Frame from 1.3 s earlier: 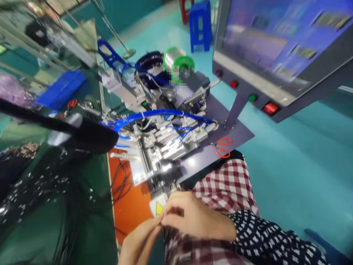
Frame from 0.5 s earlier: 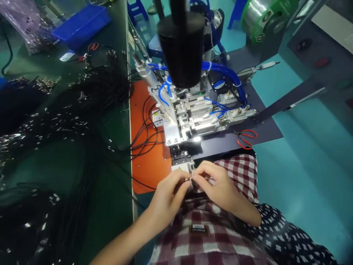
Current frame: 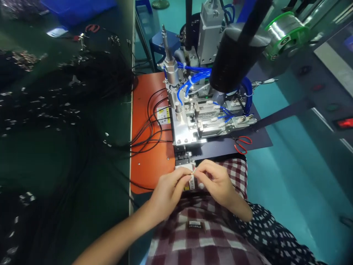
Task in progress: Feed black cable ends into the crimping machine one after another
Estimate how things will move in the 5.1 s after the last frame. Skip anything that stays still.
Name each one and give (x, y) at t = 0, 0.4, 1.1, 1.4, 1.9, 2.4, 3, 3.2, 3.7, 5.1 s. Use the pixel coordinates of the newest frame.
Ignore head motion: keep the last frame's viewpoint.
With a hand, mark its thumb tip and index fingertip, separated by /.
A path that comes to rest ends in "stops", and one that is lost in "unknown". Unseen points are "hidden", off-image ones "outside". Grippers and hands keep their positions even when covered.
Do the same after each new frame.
left hand: (190, 177)/(194, 180) (189, 173)/(191, 175) (189, 172)/(191, 175) (189, 173)/(191, 177) (194, 173)/(195, 172) (191, 171)/(188, 174) (192, 171)/(189, 176) (190, 168)/(188, 172) (191, 168)/(188, 171) (192, 171)/(189, 174)
right hand: (196, 171)/(197, 180) (195, 170)/(195, 171) (197, 168)/(197, 170) (194, 172)/(195, 172) (195, 174)/(198, 177) (193, 174)/(195, 177) (195, 169)/(198, 173) (200, 163)/(201, 169) (193, 171)/(195, 172) (193, 172)/(196, 175)

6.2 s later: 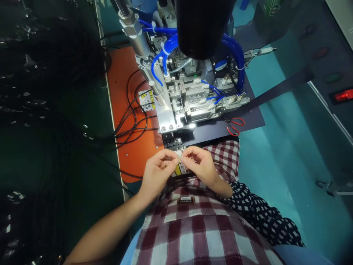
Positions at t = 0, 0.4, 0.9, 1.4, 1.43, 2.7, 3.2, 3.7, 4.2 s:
black cable: (130, 175) (130, 175) (130, 174) (129, 173) (129, 172) (127, 163) stops
left hand: (179, 158)/(176, 160) (179, 158)/(176, 160) (179, 157)/(177, 160) (177, 160)/(176, 158) (176, 160)/(175, 159) (166, 147)/(174, 142) stops
right hand: (180, 158)/(183, 159) (180, 158)/(183, 159) (182, 155)/(182, 158) (185, 152)/(188, 156) (185, 152)/(188, 155) (180, 138)/(183, 142) stops

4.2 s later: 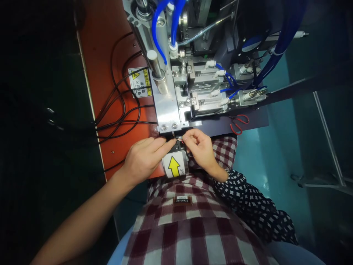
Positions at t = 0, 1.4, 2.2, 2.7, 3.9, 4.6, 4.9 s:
black cable: (114, 166) (114, 167) (115, 172) (122, 170) (115, 153) (114, 152) (111, 149)
left hand: (165, 147)/(174, 141) (165, 147)/(175, 140) (162, 147)/(173, 140) (170, 150)/(179, 140) (139, 163)/(136, 144) (140, 163)/(137, 144) (140, 153)/(137, 134)
right hand: (183, 136)/(185, 140) (185, 139)/(185, 142) (183, 134)/(184, 140) (183, 135)/(184, 139) (183, 133)/(184, 138) (194, 134)/(193, 141) (198, 137)/(197, 142)

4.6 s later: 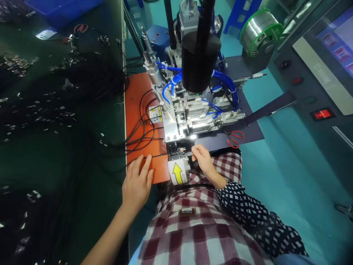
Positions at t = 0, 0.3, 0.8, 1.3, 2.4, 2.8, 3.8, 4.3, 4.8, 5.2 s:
black cable: (135, 160) (134, 158) (143, 141) stops
black cable: hidden hidden (122, 190) (127, 179) (133, 173) stops
left hand: (152, 171)/(151, 155) (152, 162)/(151, 148) (149, 201)/(153, 200) (153, 181)/(158, 175) (178, 167)/(175, 171) (178, 166)/(175, 169) (176, 163)/(171, 166) stops
right hand: (192, 147)/(193, 153) (195, 148)/(196, 153) (202, 149)/(203, 154) (179, 171)/(177, 169) (182, 163)/(183, 165) (178, 165)/(181, 166) stops

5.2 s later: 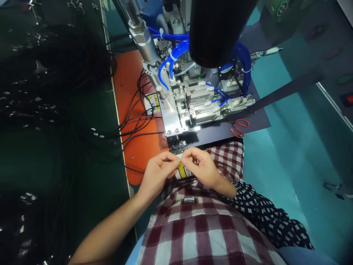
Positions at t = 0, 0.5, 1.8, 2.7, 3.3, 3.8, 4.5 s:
black cable: (134, 170) (134, 170) (133, 170) (132, 171) (132, 167) (134, 162) (134, 160)
left hand: (179, 160)/(176, 163) (179, 160)/(177, 163) (180, 159)/(177, 163) (181, 159)/(178, 164) (175, 158)/(179, 157) (170, 150)/(178, 145) (170, 151)/(179, 145)
right hand: (183, 158)/(183, 161) (182, 160)/(183, 162) (181, 159)/(184, 162) (182, 159)/(183, 161) (190, 147)/(191, 153) (186, 141)/(188, 145) (186, 140)/(188, 145)

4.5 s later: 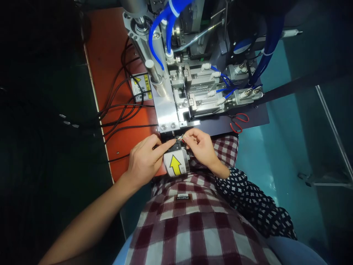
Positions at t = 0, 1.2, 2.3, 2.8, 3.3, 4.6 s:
left hand: (163, 147)/(174, 141) (165, 146)/(176, 140) (164, 146)/(168, 144) stops

